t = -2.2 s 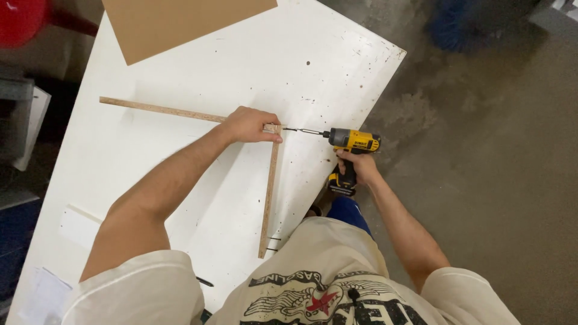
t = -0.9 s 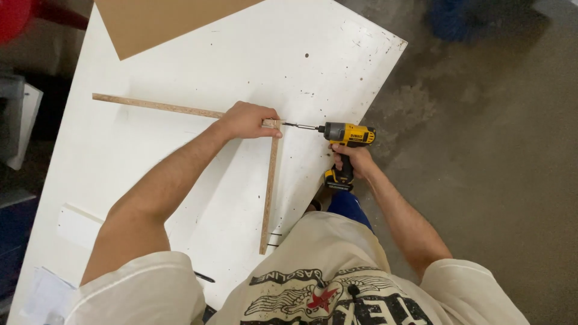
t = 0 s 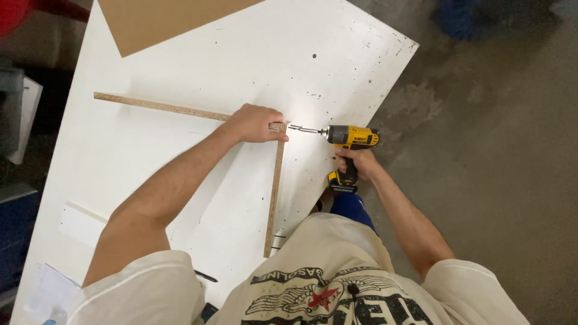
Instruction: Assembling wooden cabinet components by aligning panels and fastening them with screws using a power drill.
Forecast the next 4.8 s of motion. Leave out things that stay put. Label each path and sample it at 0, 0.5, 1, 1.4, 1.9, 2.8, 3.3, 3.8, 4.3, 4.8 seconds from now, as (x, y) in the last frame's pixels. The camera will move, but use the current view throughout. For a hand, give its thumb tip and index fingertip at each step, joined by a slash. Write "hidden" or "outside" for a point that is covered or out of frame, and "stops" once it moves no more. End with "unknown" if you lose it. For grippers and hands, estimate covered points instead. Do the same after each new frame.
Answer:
yellow and black cordless drill: (351, 141) (349, 141) (346, 144) (345, 143) (343, 149) (374, 173) (371, 179) (369, 177) (366, 177) (363, 182)
long white chipboard panel: (183, 110) (184, 111) (182, 108) (181, 108) (182, 109) (209, 115) stops
short white chipboard panel: (275, 190) (274, 191) (274, 190) (272, 190) (270, 190) (283, 202) stops
left hand: (287, 139)/(282, 128) (288, 139)/(283, 125) (287, 138)/(283, 126) (286, 137)/(281, 124) (283, 139)/(279, 124) (293, 153)/(300, 146) stops
right hand: (335, 151)/(339, 154) (330, 151)/(335, 157) (330, 154)/(332, 158) (327, 153)/(331, 157) (323, 155)/(329, 170) (356, 176)/(356, 182) (354, 183)/(351, 185) (351, 182)/(348, 182) (350, 179)/(347, 183) (343, 183)/(345, 195)

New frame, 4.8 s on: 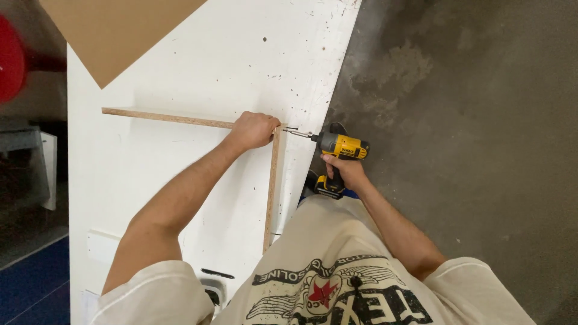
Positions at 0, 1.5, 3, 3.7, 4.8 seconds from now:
yellow and black cordless drill: (341, 149) (353, 145) (389, 187) (385, 230) (462, 253)
long white chipboard panel: (186, 119) (188, 122) (180, 127) (186, 141) (186, 141)
short white chipboard panel: (273, 190) (276, 188) (272, 180) (274, 213) (274, 213)
black screw: hidden hidden (295, 123) (308, 198) (387, 220)
left hand: (271, 137)/(273, 129) (292, 134)/(293, 122) (290, 125)/(290, 119) (317, 203)/(316, 198) (393, 224)/(390, 223)
right hand: (321, 154)/(327, 165) (336, 153)/(335, 155) (367, 189)/(374, 200) (359, 232)/(368, 242) (430, 252)/(439, 266)

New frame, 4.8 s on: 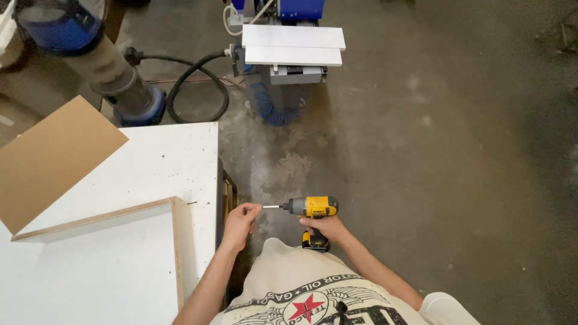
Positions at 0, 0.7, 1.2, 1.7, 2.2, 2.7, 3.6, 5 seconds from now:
yellow and black cordless drill: (313, 209) (327, 212) (332, 213) (332, 217) (334, 217) (297, 206) (215, 300) outside
black screw: (256, 208) (272, 203) (278, 205) (278, 203) hidden hidden outside hidden
left hand: (260, 207)/(261, 210) (275, 203)/(274, 206) (280, 203)/(279, 210) (283, 200)/(279, 208) (285, 205)/(279, 214) (235, 230)/(240, 248) outside outside
right hand: (296, 219)/(308, 229) (312, 222)/(321, 228) (316, 224)/(324, 230) (316, 226)/(320, 231) (320, 229)/(325, 233) (289, 223)/(297, 223) (223, 320)/(220, 313) outside

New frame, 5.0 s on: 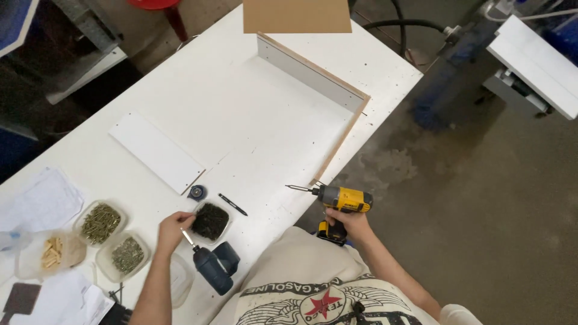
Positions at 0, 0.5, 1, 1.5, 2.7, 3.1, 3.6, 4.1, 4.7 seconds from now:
yellow and black cordless drill: (345, 202) (388, 196) (503, 193) (488, 184) (453, 111) (406, 86) (403, 82) stops
long white chipboard panel: (310, 74) (310, 74) (310, 74) (310, 74) (310, 74) (310, 74) (307, 63) (302, 62) (302, 62)
black screw: (191, 215) (182, 142) (439, 142) (449, 129) (417, 65) (375, 50) (372, 48) stops
left hand: (196, 217)/(193, 215) (177, 145)/(173, 144) (432, 141)/(440, 139) (433, 133)/(440, 129) (417, 72)/(416, 74) (373, 78)/(369, 77) (372, 93)/(367, 95) (370, 99)/(362, 101) (371, 97)/(363, 101)
right hand: (322, 209)/(328, 212) (361, 202)/(365, 209) (444, 198)/(444, 199) (439, 188)/(439, 190) (425, 120)/(426, 118) (385, 92)/(386, 91) (383, 94)/(394, 88) (352, 109)/(366, 107) (357, 107)/(369, 104)

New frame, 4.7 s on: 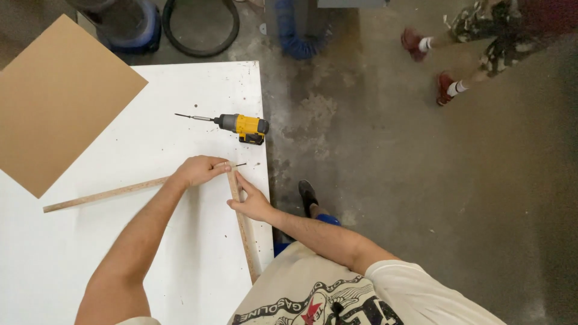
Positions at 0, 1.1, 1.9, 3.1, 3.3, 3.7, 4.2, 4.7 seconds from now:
yellow and black cordless drill: (244, 125) (244, 125) (270, 137) (294, 152) (293, 151) (292, 150) (283, 146) (283, 149)
short white chipboard panel: (244, 226) (240, 220) (243, 215) (244, 211) (242, 209) stops
black screw: (182, 116) (182, 116) (202, 127) (242, 161) (241, 159) (240, 160) (235, 154) (236, 158)
left hand: (232, 166)/(230, 164) (240, 175)/(231, 166) stops
right hand: (229, 203)/(238, 172) (227, 200)/(236, 170) (275, 137)/(268, 137) (284, 170)/(297, 177) (283, 170)/(296, 177) (281, 170)/(295, 177) (274, 168)/(289, 176) (273, 170)/(289, 177)

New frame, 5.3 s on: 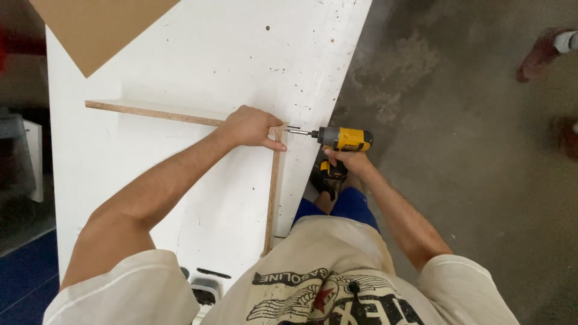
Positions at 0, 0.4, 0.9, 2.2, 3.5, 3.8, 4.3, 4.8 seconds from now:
yellow and black cordless drill: (345, 141) (346, 142) (357, 165) (359, 148) (351, 146) (349, 147) (348, 148) (345, 178)
long white chipboard panel: (178, 116) (179, 114) (182, 118) (188, 118) (190, 115) (191, 120) (189, 118) (188, 116)
left hand: (286, 150)/(280, 127) (284, 150)/(278, 126) (268, 134)/(279, 124) (273, 136)/(281, 127) stops
right hand: (321, 150)/(336, 167) (326, 151)/(341, 163) (337, 168)/(346, 176) (339, 153)/(345, 160) (329, 153)/(340, 161) (327, 153)/(339, 160) (326, 153)/(336, 163) (327, 176)/(333, 192)

